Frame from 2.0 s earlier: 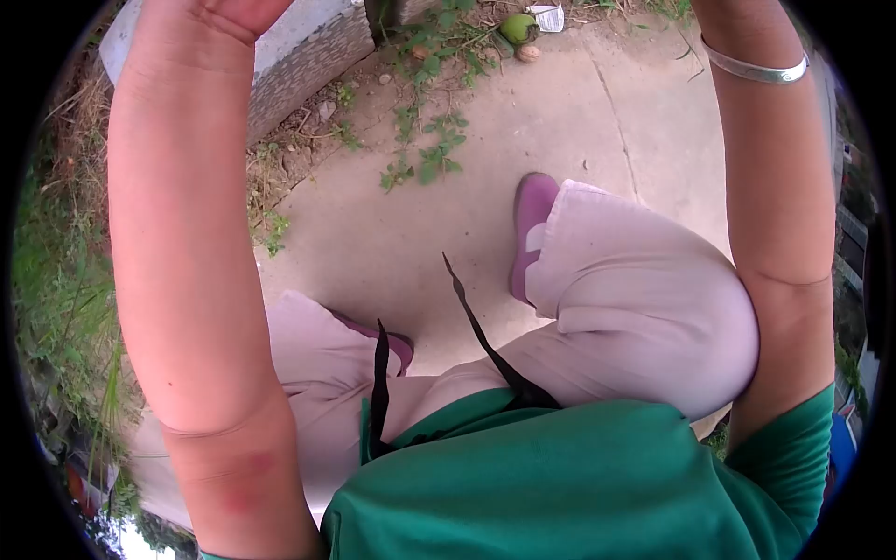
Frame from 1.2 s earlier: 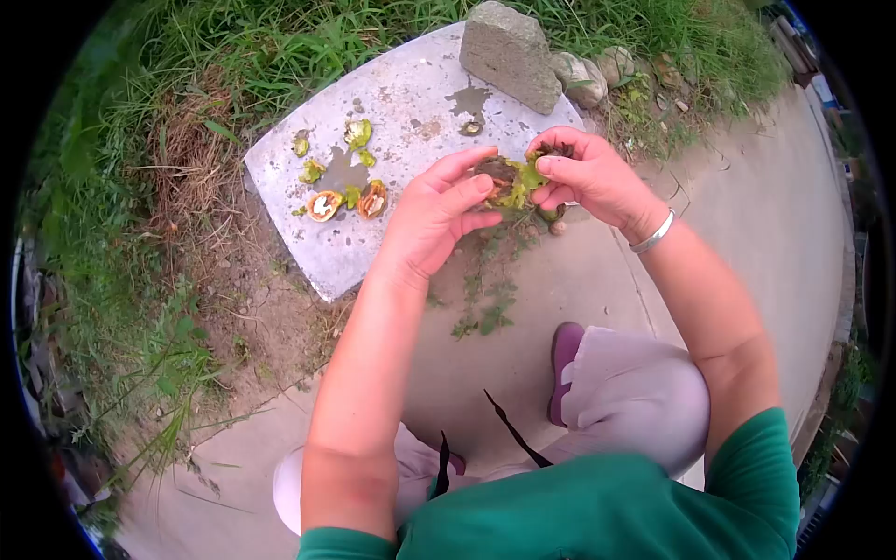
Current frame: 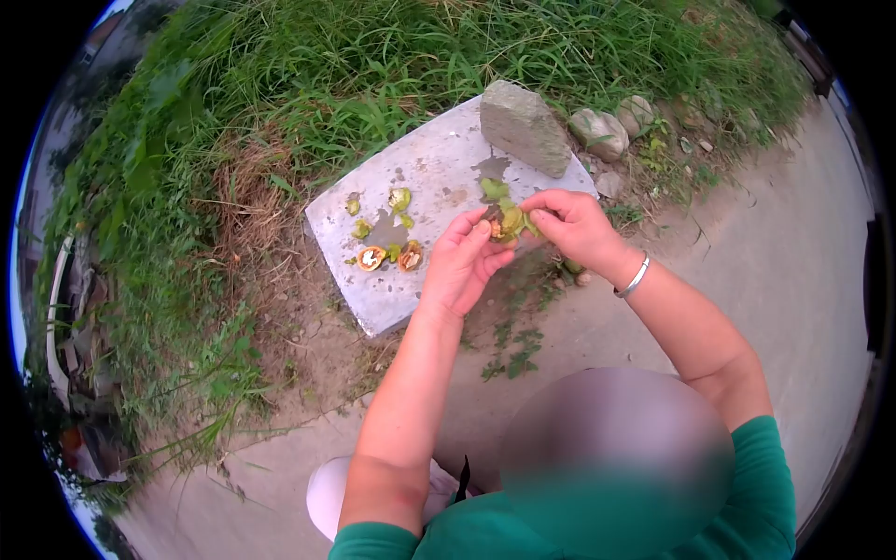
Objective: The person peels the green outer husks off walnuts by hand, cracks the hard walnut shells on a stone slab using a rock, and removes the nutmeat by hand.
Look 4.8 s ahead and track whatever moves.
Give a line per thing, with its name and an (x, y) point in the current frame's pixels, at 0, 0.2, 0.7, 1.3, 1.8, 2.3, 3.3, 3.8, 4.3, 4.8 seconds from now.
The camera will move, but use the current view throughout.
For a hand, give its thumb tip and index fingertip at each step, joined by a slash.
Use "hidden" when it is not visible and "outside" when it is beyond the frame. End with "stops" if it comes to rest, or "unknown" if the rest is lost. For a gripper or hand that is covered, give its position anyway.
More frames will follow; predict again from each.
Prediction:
large grey rock: (524, 127) (524, 127) (524, 127) (524, 127) (524, 127) (524, 127) (524, 127) (509, 116) (505, 103) (479, 99)
partly husked walnut: (505, 224) (492, 213) (495, 222) (499, 221) (497, 226) (452, 209) (466, 210) (473, 151) stops
green walnut husk pieces: (515, 220) (504, 209) (498, 217) (497, 215) (505, 222) (519, 207) (498, 201) stops
left hand: (483, 226)/(488, 207) (478, 219)/(481, 195) (490, 230)/(489, 208) (494, 232)/(492, 204) (509, 240)/(497, 206) (437, 214)/(445, 192) (458, 217)/(455, 192) (475, 157)/(465, 139) (480, 150)/(466, 146) (481, 150)/(467, 145)
right hand: (531, 219)/(519, 210) (535, 205)/(536, 171) (506, 244)/(507, 209) (525, 204)/(521, 185) (513, 218)/(505, 215) (520, 190)/(511, 186) (505, 191)/(506, 159) (513, 139)/(534, 78) (505, 125)/(528, 66) (479, 114)/(496, 57)

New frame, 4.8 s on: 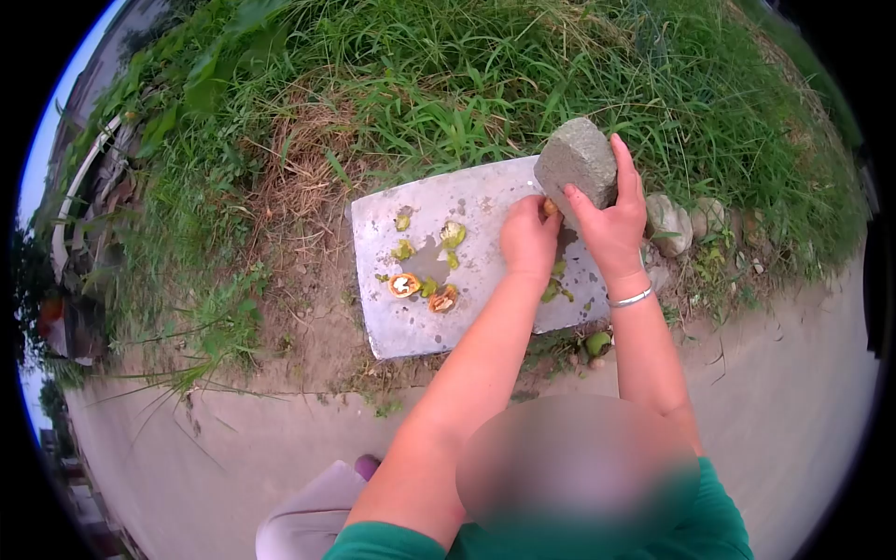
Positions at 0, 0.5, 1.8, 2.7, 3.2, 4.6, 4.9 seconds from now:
large grey rock: (575, 165) (590, 149) (617, 169) (595, 182) (604, 182) (586, 180) (619, 154)
partly husked walnut: (549, 207) (557, 204) (558, 202) (563, 224) (566, 221) (545, 215) (557, 211)
left hand: (554, 215)/(542, 204) (554, 220)/(543, 209) (557, 214)/(542, 205) (569, 236)/(555, 218) (572, 240)/(556, 222) (558, 223)/(545, 207) (555, 228)/(542, 214)
right hand: (572, 188)/(615, 136) (588, 166)/(638, 123) (610, 188)/(660, 147) (590, 209)/(632, 160) (598, 206)/(637, 156) (584, 195)/(627, 152) (612, 176)/(666, 139)

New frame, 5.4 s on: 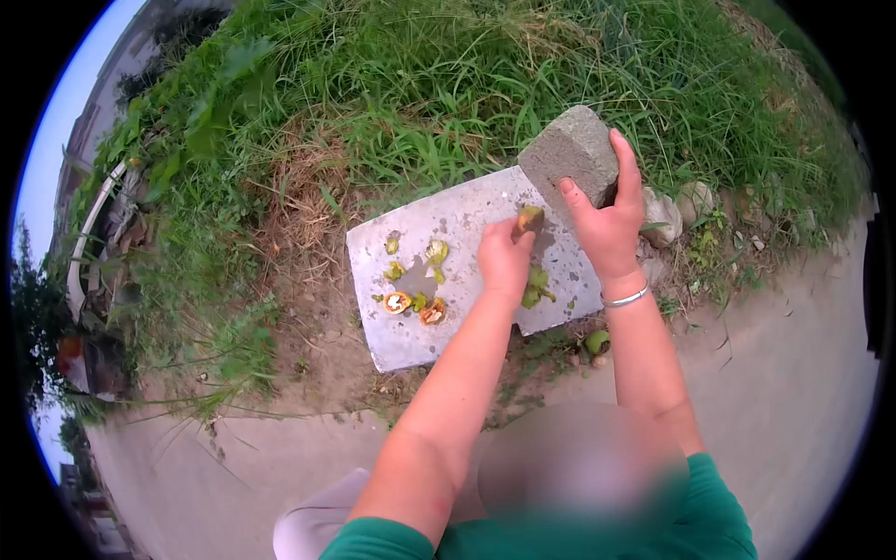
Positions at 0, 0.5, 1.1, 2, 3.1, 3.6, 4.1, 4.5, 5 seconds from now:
large grey rock: (568, 160) (581, 167) (571, 212) stops
partly husked walnut: (529, 220) (529, 220) (520, 248) (476, 304) (463, 308) (464, 316) (474, 314) (470, 324) (471, 317)
left hand: (530, 236)/(518, 224) (536, 238)/(513, 211) (521, 266)/(510, 230) (463, 328)/(472, 287) (445, 316)/(459, 287) (471, 329)/(470, 294) (479, 329)/(476, 297) (481, 336)/(483, 303) (476, 331)/(475, 298)
right hand: (565, 184)/(612, 134) (575, 189)/(615, 145) (527, 265)/(525, 228) (586, 209)/(568, 186) (466, 327)/(467, 293) (492, 304)/(486, 294) (478, 321)/(487, 301) (478, 325)/(480, 314) (479, 325)/(478, 310)

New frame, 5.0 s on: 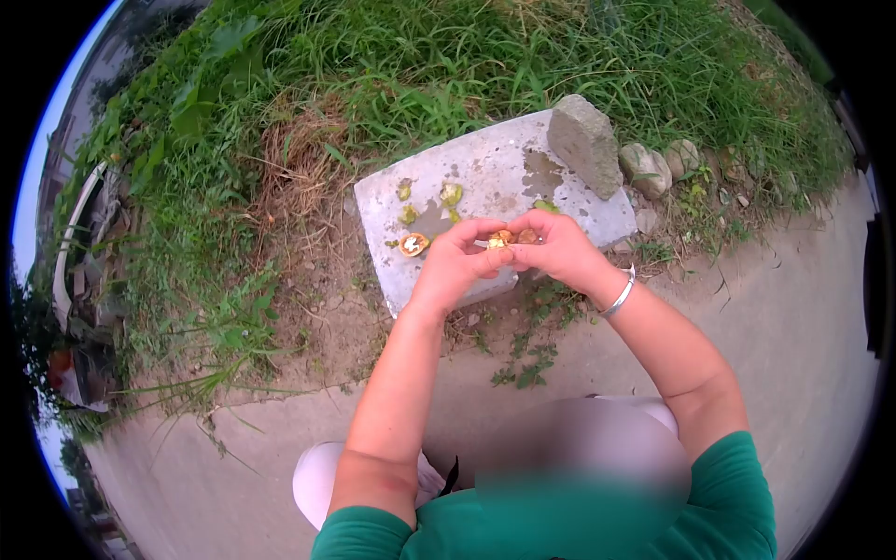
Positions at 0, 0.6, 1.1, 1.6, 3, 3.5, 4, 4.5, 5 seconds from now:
partly husked walnut: (500, 241) (503, 244) (505, 248) (502, 245) (504, 245) (403, 239) (412, 281) stops
left hand: (508, 253)/(500, 225) (508, 252)/(504, 229) (507, 259)/(504, 233) (498, 257)/(502, 230) (498, 257)/(510, 229) (402, 243)/(396, 218) (412, 292)/(404, 276) (388, 237)/(380, 234) (571, 312)/(572, 306)
right hand: (510, 246)/(505, 235) (515, 246)/(501, 238) (518, 248)/(502, 243) (526, 240)/(508, 232) (516, 240)/(506, 232) (556, 92)/(536, 101) (579, 219)/(569, 220) (626, 292)/(630, 275) (608, 299)/(620, 283)

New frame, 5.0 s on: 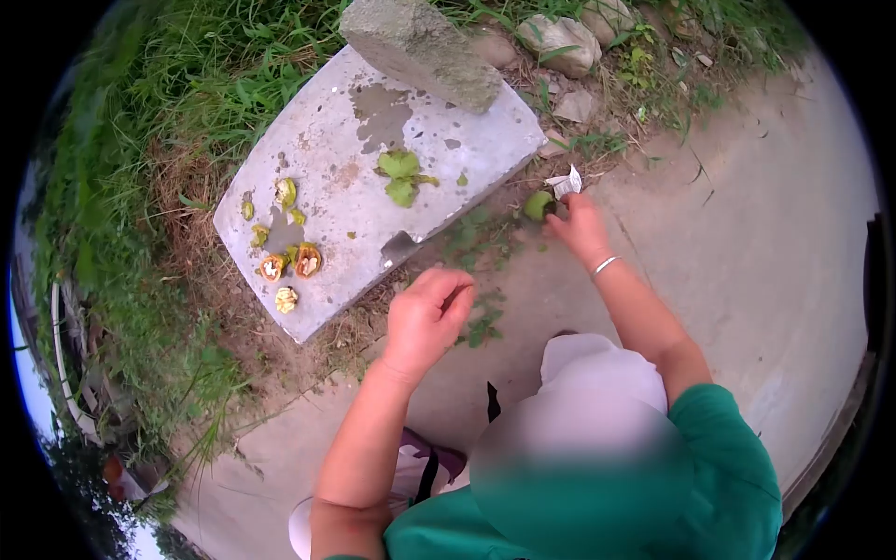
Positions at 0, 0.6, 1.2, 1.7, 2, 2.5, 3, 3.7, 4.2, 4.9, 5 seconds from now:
large grey rock: (417, 52) (417, 52) (417, 36) (408, 67) outside (476, 9) (395, 236) (351, 94) (252, 176) (380, 42) (382, 37)
small brown walnut: (550, 228) (529, 244) (399, 128) (392, 125) (402, 116) (409, 113) hidden hidden hidden hidden hidden
left hand: (469, 291)/(468, 282) (537, 245)/(535, 233) (413, 145)/(388, 121) (418, 126)/(368, 105) (419, 127)/(370, 107) (420, 126)/(395, 111) (235, 127)/(214, 123) (237, 258)/(220, 243) (236, 203)/(217, 190) (172, 185)/(154, 171) (204, 168)/(188, 144)
right hand: (548, 222)/(561, 196) (533, 267)/(530, 232) (425, 74)/outside (428, 112)/(444, 4) (448, 51)/outside (480, 60)/outside (436, 270)/(388, 189) (371, 130)/(346, 35) (273, 191)/(230, 144) (393, 72)/(393, 3) (397, 67)/outside

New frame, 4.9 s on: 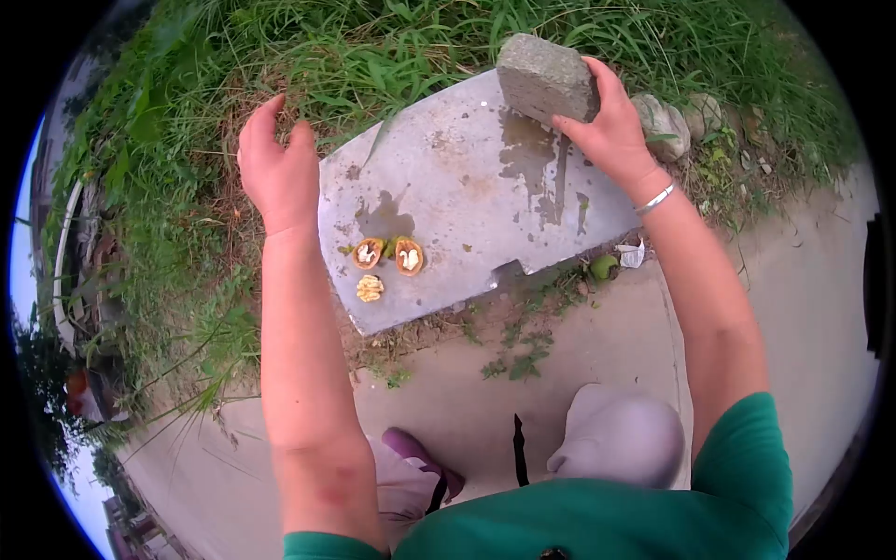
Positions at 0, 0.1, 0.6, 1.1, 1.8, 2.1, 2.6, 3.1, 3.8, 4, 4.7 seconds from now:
large grey rock: (546, 81) (553, 80) (560, 91) (560, 91) (585, 79) (674, 31) (565, 12) (559, 10) outside (556, 28) (630, 48)
whole green walnut: (603, 266) (603, 266) (602, 269) (620, 302) (530, 154) (544, 71) (548, 75) (543, 77) (540, 74) (536, 82) (523, 76)
left hand: (297, 125)/(279, 100) (358, 124)/(349, 90) (574, 324)/(586, 309) (615, 322)/(635, 282) (549, 169)/(519, 139) (564, 82)/(527, 66) (563, 88)/(535, 74) (560, 89)/(532, 84) (556, 89)/(524, 86) (554, 89)/(522, 85) (538, 89)/(516, 78)
right hand: (558, 117)/(583, 58) (568, 115)/(602, 57) (606, 278)/(607, 252) (624, 312)/(619, 263) (588, 125)/(625, 68) (665, 68)/(732, 41) (564, 49)/outside (563, 48)/outside (577, 16)/outside (563, 65)/(604, 1) (631, 83)/(684, 41)

